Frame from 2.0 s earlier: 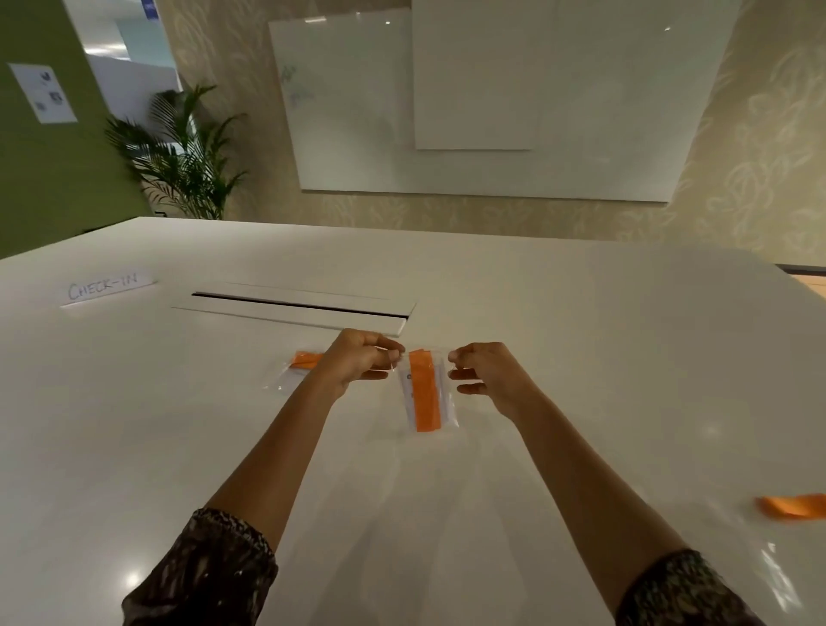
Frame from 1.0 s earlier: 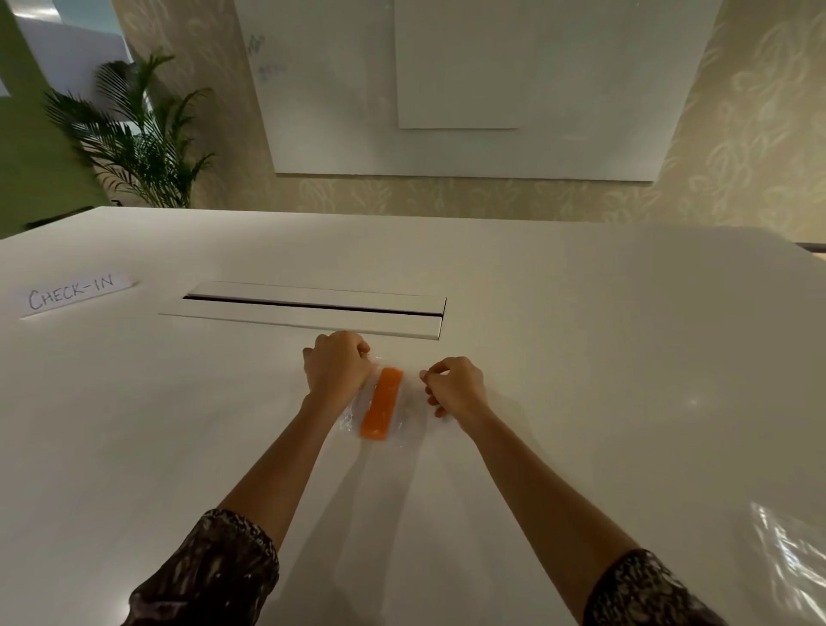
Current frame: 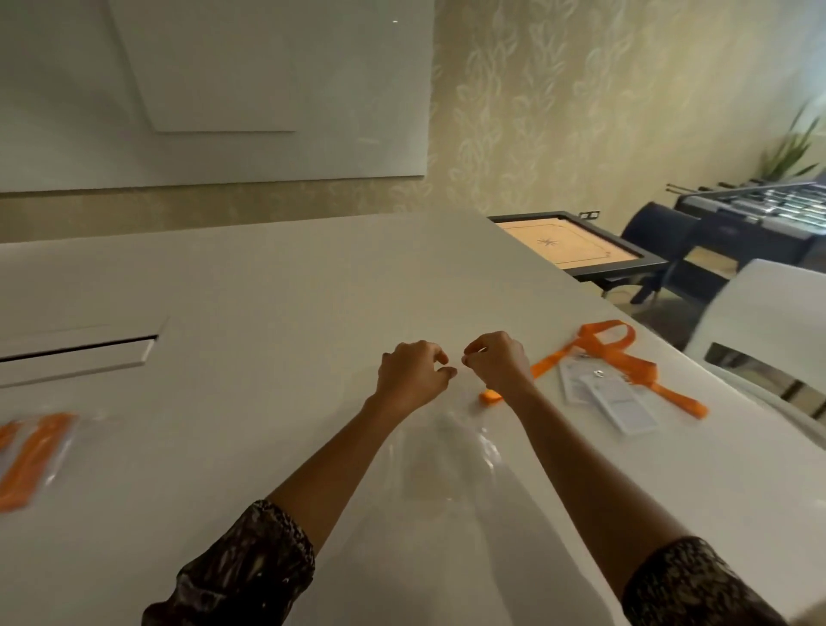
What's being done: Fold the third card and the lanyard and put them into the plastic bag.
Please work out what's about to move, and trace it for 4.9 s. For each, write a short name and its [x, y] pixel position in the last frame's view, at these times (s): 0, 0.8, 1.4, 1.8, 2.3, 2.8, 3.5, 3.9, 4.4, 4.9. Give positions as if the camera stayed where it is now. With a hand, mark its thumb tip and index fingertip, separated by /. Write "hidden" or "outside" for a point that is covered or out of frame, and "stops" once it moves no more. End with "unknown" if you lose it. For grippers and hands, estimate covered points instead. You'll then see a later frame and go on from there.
name card with orange lanyard: [587, 374] [610, 368] [635, 277] [584, 226] [531, 277] [553, 336] [541, 266] [513, 268] [520, 316] [530, 286]
left hand: [455, 366]/[444, 357] [600, 357]/[575, 362] [618, 248]/[604, 251] [561, 200]/[542, 201] [502, 259]/[486, 266] [535, 315]/[523, 313] [514, 261]/[509, 266] [485, 260]/[475, 267] [486, 300]/[486, 303] [502, 279]/[500, 285]
right hand: [470, 357]/[465, 355] [598, 384]/[624, 342] [618, 302]/[615, 283] [577, 284]/[562, 288] [587, 293]/[574, 289] [593, 280]/[583, 279] [538, 328]/[520, 318] [515, 316]/[506, 325] [577, 259]/[563, 260] [529, 315]/[526, 318]

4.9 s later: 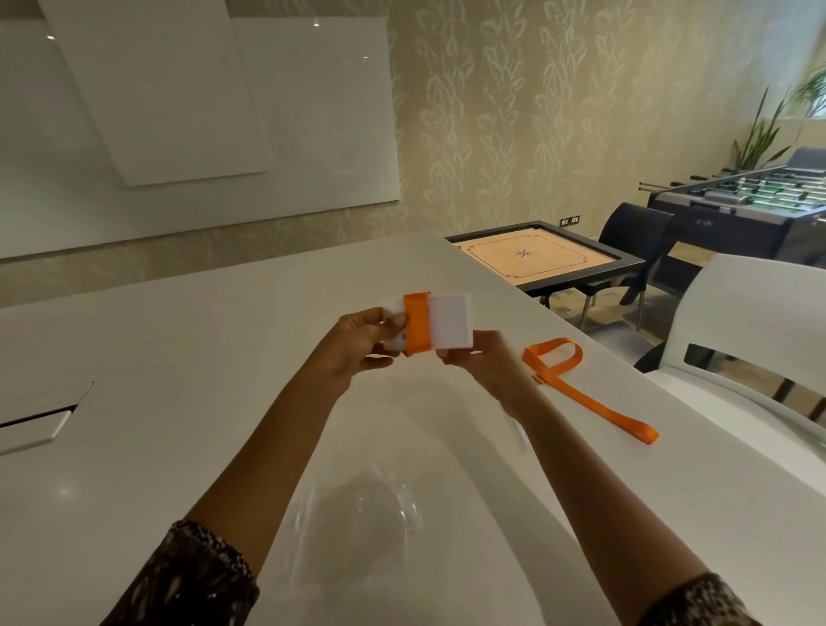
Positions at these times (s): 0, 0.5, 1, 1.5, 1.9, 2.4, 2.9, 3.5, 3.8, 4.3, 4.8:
name card with orange lanyard: [429, 321] [409, 358] [412, 380] [405, 433] [432, 455] [438, 473] [367, 501] [368, 536] [358, 538] [339, 533] [335, 532]
clear plastic bag: [355, 525] [355, 525] [355, 525] [355, 525] [355, 525] [296, 513] [238, 588] [242, 573] [273, 583] [285, 608] [303, 600]
left hand: [402, 316]/[406, 321] [394, 343]/[381, 350] [400, 366]/[389, 369] [393, 412]/[382, 400] [310, 516]/[267, 535] [241, 524]/[230, 520] outside [262, 608]/[266, 607] [244, 613]/[256, 621] [261, 599]/[269, 609] [290, 571]/[297, 575]
right hand: [441, 350]/[438, 354] [423, 344]/[430, 356] [424, 355]/[410, 348] [403, 405]/[404, 401] [447, 433]/[448, 429] [450, 450]/[452, 439] [383, 474]/[387, 464] [384, 521]/[394, 507] [372, 531]/[389, 537] [345, 539]/[364, 542] [337, 544]/[354, 553]

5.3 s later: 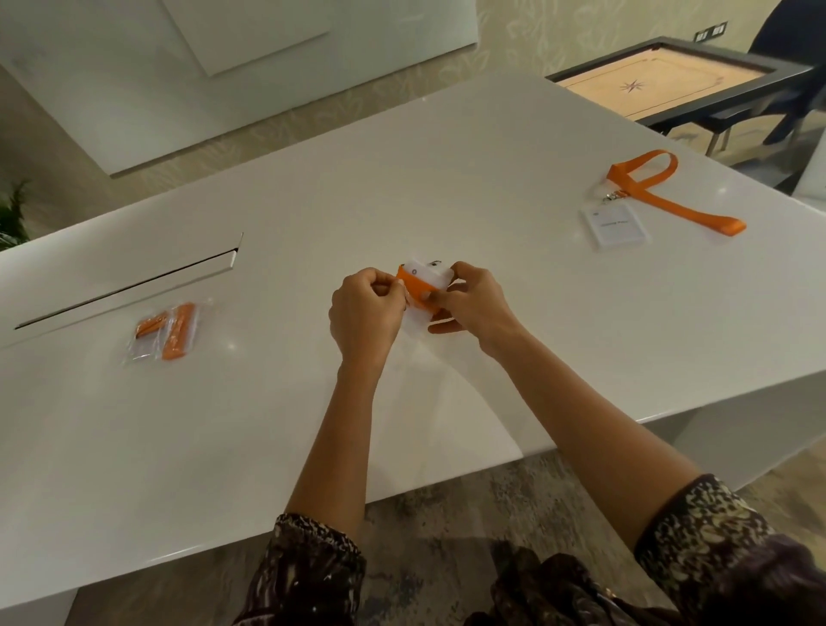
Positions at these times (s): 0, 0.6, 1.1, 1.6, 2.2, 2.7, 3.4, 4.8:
name card with orange lanyard: [422, 290] [412, 280] [408, 295] [402, 305] [405, 313] [411, 303] [413, 295] [411, 283]
clear plastic bag: [413, 325] [406, 322] [404, 316] [401, 315] [405, 318] [410, 308] [414, 298] [413, 288]
left hand: [399, 277]/[400, 285] [385, 285]/[388, 287] [387, 275]/[390, 271] [386, 262]/[387, 258] [384, 264]/[383, 262] [404, 256]/[402, 257] [392, 251]/[389, 252] [369, 252]/[367, 236]
right hand: [424, 295]/[434, 285] [423, 281]/[433, 270] [428, 293]/[426, 285] [412, 266]/[407, 264] [426, 281]/[419, 281] [420, 266]/[426, 267] [436, 239]/[440, 247] [405, 227]/[397, 240]

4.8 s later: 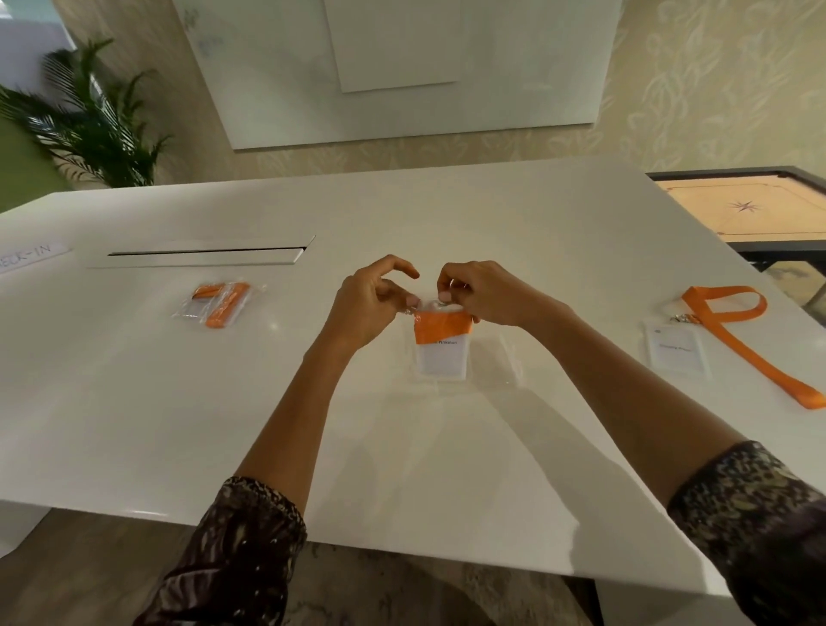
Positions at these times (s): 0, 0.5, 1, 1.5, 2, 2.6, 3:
name card with orange lanyard: [443, 339] [456, 338] [434, 329] [358, 317] [276, 309] stops
clear plastic bag: [443, 345] [456, 341] [434, 333] [358, 320] [275, 313] stops
left hand: [413, 297]/[416, 283] [423, 300]/[426, 293] [398, 287]/[400, 290] [321, 282]/[325, 284] [252, 276]/[247, 283] [256, 276]/[254, 277] [255, 275]/[257, 273]
right hand: [455, 285]/[444, 294] [471, 288]/[457, 298] [458, 291]/[457, 290] [375, 283]/[379, 291] [296, 277]/[298, 289] [307, 284]/[313, 293] [308, 284]/[308, 288]

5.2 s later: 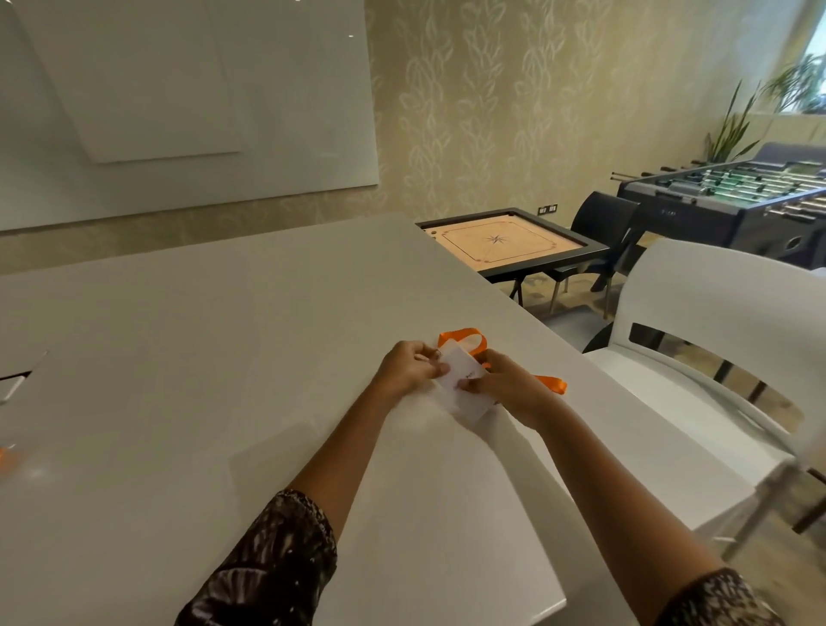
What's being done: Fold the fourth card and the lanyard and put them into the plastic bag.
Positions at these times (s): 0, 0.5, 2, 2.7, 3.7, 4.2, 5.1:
name card with orange lanyard: [462, 382] [471, 272] [398, 257] [339, 237] [349, 263] [312, 286] [324, 346]
left hand: [448, 369]/[437, 361] [456, 236]/[447, 238] [368, 254]/[362, 257] [318, 240]/[309, 247] [315, 268]/[313, 272] [289, 284]/[278, 289] [300, 331]/[289, 330]
right hand: [460, 381]/[461, 365] [452, 289]/[448, 278] [392, 296]/[382, 291] [367, 287]/[363, 290] [357, 292]/[349, 275] [322, 327]/[344, 292] [332, 324]/[335, 316]

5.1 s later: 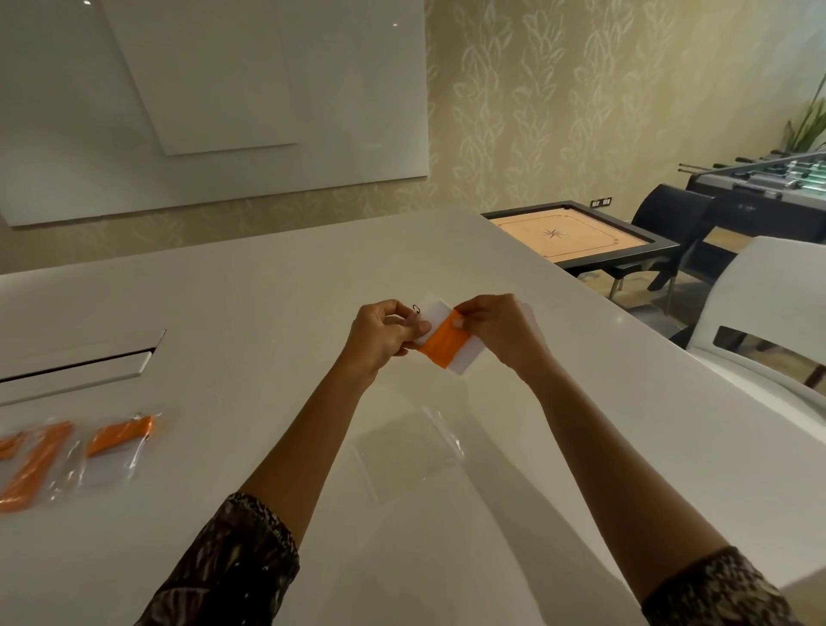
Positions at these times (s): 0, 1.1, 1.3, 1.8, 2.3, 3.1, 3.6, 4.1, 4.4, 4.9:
name card with orange lanyard: [448, 338] [482, 410] [480, 406] [470, 414] [465, 399] [467, 392] [453, 398] [438, 392] [424, 410] [422, 410]
clear plastic bag: [408, 454] [408, 454] [422, 459] [424, 464] [429, 457] [426, 449] [431, 432] [417, 433] [416, 432] [421, 426]
left hand: [429, 322]/[415, 321] [434, 425]/[438, 421] [433, 424]/[436, 421] [444, 417]/[441, 410] [447, 395]/[439, 416] [440, 403]/[438, 391] [440, 389]/[426, 377] [428, 391]/[427, 404] [429, 383]/[431, 384] [431, 377]/[430, 375]
right hand: [459, 317]/[457, 309] [497, 406]/[500, 417] [495, 402]/[498, 411] [479, 408]/[486, 414] [476, 401]/[479, 400] [474, 392]/[480, 385] [461, 397]/[466, 387] [449, 393]/[459, 358] [444, 379]/[432, 377] [440, 377]/[431, 368]

